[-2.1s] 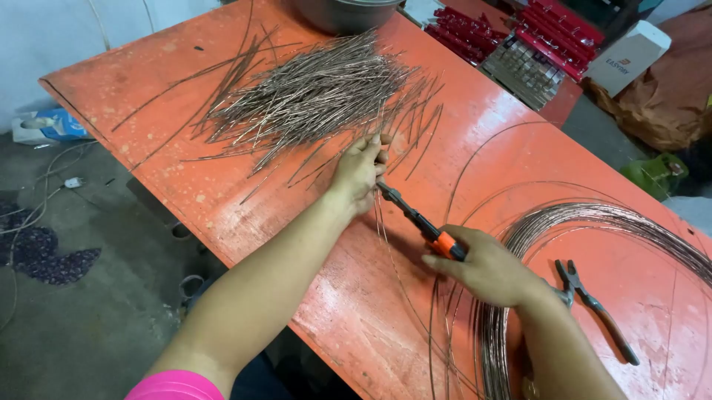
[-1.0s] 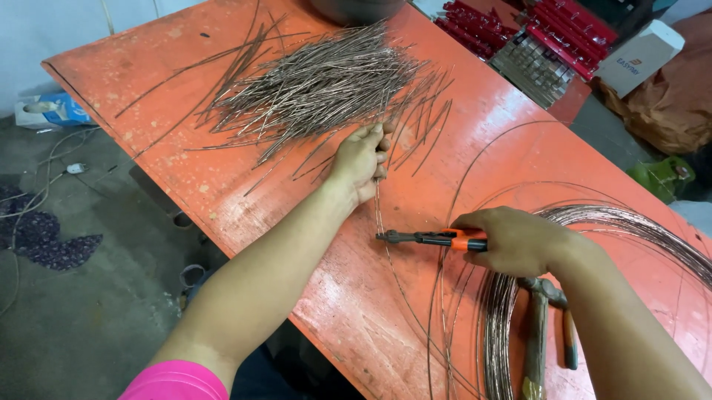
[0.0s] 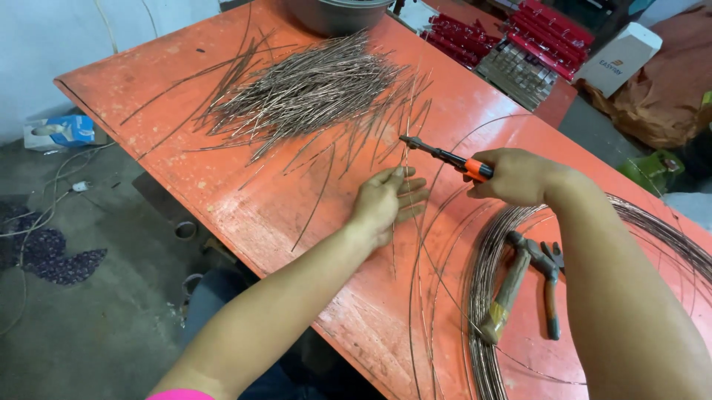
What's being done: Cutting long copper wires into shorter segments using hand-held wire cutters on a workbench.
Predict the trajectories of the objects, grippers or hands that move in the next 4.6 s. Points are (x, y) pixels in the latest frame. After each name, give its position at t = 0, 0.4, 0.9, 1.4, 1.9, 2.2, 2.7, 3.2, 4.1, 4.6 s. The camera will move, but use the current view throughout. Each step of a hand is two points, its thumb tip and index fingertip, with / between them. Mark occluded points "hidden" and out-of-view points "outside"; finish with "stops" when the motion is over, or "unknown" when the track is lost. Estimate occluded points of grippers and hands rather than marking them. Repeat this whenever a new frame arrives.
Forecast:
orange and black wire cutters: (464, 164) (453, 170) (451, 176) (447, 178) (444, 202) (446, 204) (446, 205) (446, 209) (462, 222) (458, 215)
short copper wire piece: (396, 217) (395, 224) (395, 226) (390, 226) (359, 187) (363, 174) (369, 169) (369, 170) (373, 176) (374, 174)
long copper wire: (423, 267) (420, 257) (421, 256) (413, 267) (410, 257) (416, 253) stops
left hand: (400, 169)/(413, 170) (393, 176)/(406, 179) (396, 188)/(408, 190) (388, 184)/(402, 186) (347, 153)/(361, 149) (351, 145)/(363, 141) (357, 140)/(364, 136) (363, 142)/(370, 134) stops
right hand: (469, 195)/(475, 186) (458, 196)/(464, 194) (454, 204)/(462, 200) (444, 207)/(460, 206) (441, 224)/(455, 225) (441, 227)/(450, 220) (441, 231)/(451, 221) (445, 232)/(451, 223) (480, 234)/(476, 217) (485, 222)/(477, 212)

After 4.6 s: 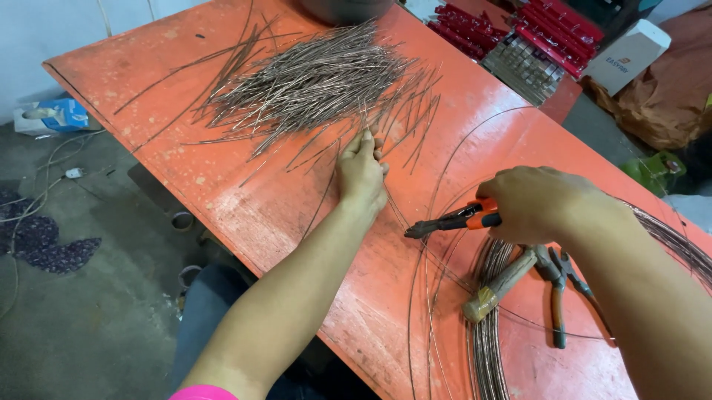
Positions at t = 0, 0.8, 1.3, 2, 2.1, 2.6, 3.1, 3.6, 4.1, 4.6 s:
orange and black wire cutters: (468, 219) (469, 215) (468, 220) (474, 222) (473, 223) (471, 232) (471, 240) (468, 234) (471, 233) (482, 233)
short copper wire piece: (380, 172) (380, 173) (381, 173) (380, 171) (380, 172) (376, 173) (377, 173) (358, 164) (411, 168) (408, 185)
long copper wire: (434, 262) (434, 262) (435, 262) (442, 264) (443, 265) (412, 279) (412, 279) (412, 279) (412, 279) (410, 270)
left hand: (368, 134)/(380, 129) (367, 133)/(378, 128) (368, 134)/(375, 125) (367, 134)/(376, 126) (366, 136)/(374, 128) (370, 135)/(379, 129) (375, 135)/(382, 130) (351, 123)/(355, 118) (429, 168)/(427, 163) (422, 189)/(413, 187)
right hand: (497, 228)/(488, 216) (521, 216)/(497, 221) (511, 221)/(498, 218) (511, 226)/(496, 223) (514, 226)/(494, 224) (496, 249)/(492, 242) (481, 263)/(481, 248) (480, 255)/(481, 237) (485, 257)/(485, 239) (492, 255)/(493, 234)

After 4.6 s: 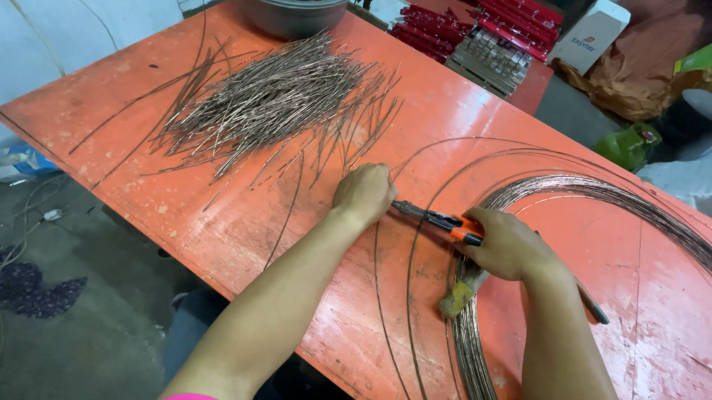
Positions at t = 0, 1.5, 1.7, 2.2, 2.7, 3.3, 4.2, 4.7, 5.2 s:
orange and black wire cutters: (451, 226) (413, 198) (419, 207) (423, 210) (431, 200) (416, 232) (459, 200) (459, 161) (432, 171)
short copper wire piece: (376, 187) (383, 238) (359, 201) (354, 195) (347, 179) (349, 208) (369, 203) (386, 225) (393, 233)
long copper wire: (376, 272) (402, 274) (403, 270) (402, 270) (406, 276) (374, 269) (372, 282) (399, 282) (408, 276)
left hand: (390, 190)/(382, 188) (397, 268)/(400, 260) (376, 226)/(387, 219) (369, 218)/(384, 201) (365, 194)/(376, 186) (388, 187)/(393, 186) (381, 235)/(378, 231) (404, 259)/(401, 254) (414, 266)/(406, 259)
right hand: (461, 246)/(463, 226) (404, 221)/(397, 184) (412, 230)/(401, 196) (416, 237)/(402, 211) (421, 227)/(414, 217) (409, 260)/(392, 212) (445, 221)/(449, 222) (441, 171)/(437, 169) (409, 190)/(412, 186)

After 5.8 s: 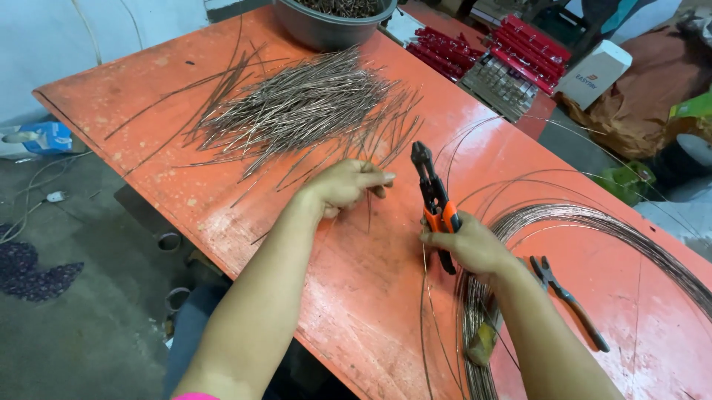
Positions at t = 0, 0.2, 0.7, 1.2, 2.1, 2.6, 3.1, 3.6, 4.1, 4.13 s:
orange and black wire cutters: (437, 203) (409, 250) (461, 193) (442, 186) (495, 185) (451, 174) (436, 189) (426, 271) (416, 306) (415, 306)
short copper wire piece: (363, 186) (358, 208) (390, 216) (392, 223) (375, 200) (395, 249) (388, 235) (350, 198) stops
long copper wire: (428, 287) (407, 280) (409, 279) (415, 278) (411, 269) (422, 272) (431, 268) (411, 258) (399, 258) (399, 258)
left hand: (390, 176)/(390, 185) (404, 181)/(404, 185) (407, 244)/(402, 244) (412, 250)/(406, 248) (396, 225)/(391, 227) (417, 272)/(411, 276) (408, 262)/(403, 262) (384, 157)/(387, 157) (375, 157)/(369, 158) (376, 157)/(371, 159)
right hand: (420, 237)/(426, 232) (405, 289)/(410, 269) (441, 210)/(434, 209) (429, 198)/(421, 205) (469, 208)/(478, 203) (426, 193)/(428, 191) (415, 224)/(417, 212) (420, 295)/(426, 282) (433, 318)/(419, 307) (435, 318)/(420, 308)

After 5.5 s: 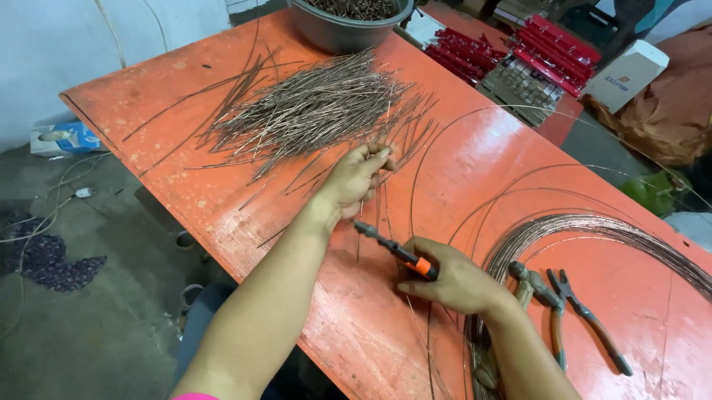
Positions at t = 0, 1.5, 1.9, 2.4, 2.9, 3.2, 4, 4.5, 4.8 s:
orange and black wire cutters: (408, 258) (400, 258) (399, 257) (439, 244) (423, 245) stops
short copper wire piece: (363, 202) (376, 186) (378, 185) (365, 184) (361, 187) (360, 184) (363, 183) (362, 179) (356, 176)
long copper wire: (395, 261) (396, 264) (396, 259) (374, 285) (369, 286) (367, 286) (367, 288) (365, 288) (373, 287)
left hand: (387, 151)/(390, 151) (380, 130)/(392, 139) (378, 134)/(393, 142) (375, 130)/(386, 138) (372, 127)/(384, 134) (374, 126)/(386, 133) (372, 127)/(384, 131) (365, 123)/(380, 126) (352, 118)/(369, 122)
right hand: (403, 284)/(403, 263) (391, 276)/(402, 269) (393, 271)/(410, 274) (436, 264)/(437, 246) (435, 261)/(438, 257) (433, 257)/(437, 256) (434, 261)/(430, 244) (428, 255)/(424, 245) (433, 258)/(423, 243)

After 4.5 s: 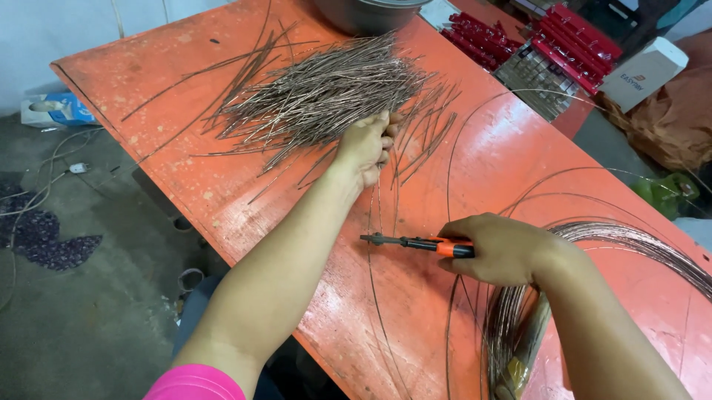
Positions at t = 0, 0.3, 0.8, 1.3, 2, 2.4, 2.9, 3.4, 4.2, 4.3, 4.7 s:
orange and black wire cutters: (435, 244) (436, 246) (483, 194) (474, 176) (464, 188) (471, 205) (453, 225) (455, 209) (447, 202) (452, 202) (454, 211)
short copper wire piece: (376, 173) (371, 170) (399, 221) (411, 275) (393, 275) (375, 241) (376, 233) (384, 240) (372, 238) (378, 233) (366, 197)
long copper wire: (374, 289) (383, 288) (441, 281) (442, 281) (401, 299) (393, 300) (402, 295) (412, 294) (371, 306) (378, 307) (380, 298)
left hand: (383, 113)/(399, 118) (370, 107)/(388, 112) (415, 158)/(426, 164) (420, 206)/(435, 213) (394, 207)/(411, 215) (377, 179)/(392, 182) (392, 170)/(402, 173) (386, 175)/(401, 180) (390, 181)/(405, 190) (384, 176)/(400, 183) (371, 141)/(383, 146)
right hand: (448, 263)/(442, 250) (452, 265)/(440, 247) (485, 223)/(487, 214) (477, 205)/(482, 205) (458, 212)/(473, 219) (464, 226)/(476, 239) (446, 247)/(453, 238) (450, 227)/(459, 230) (432, 227)/(448, 239) (430, 222)/(445, 238) (441, 229)/(449, 240)

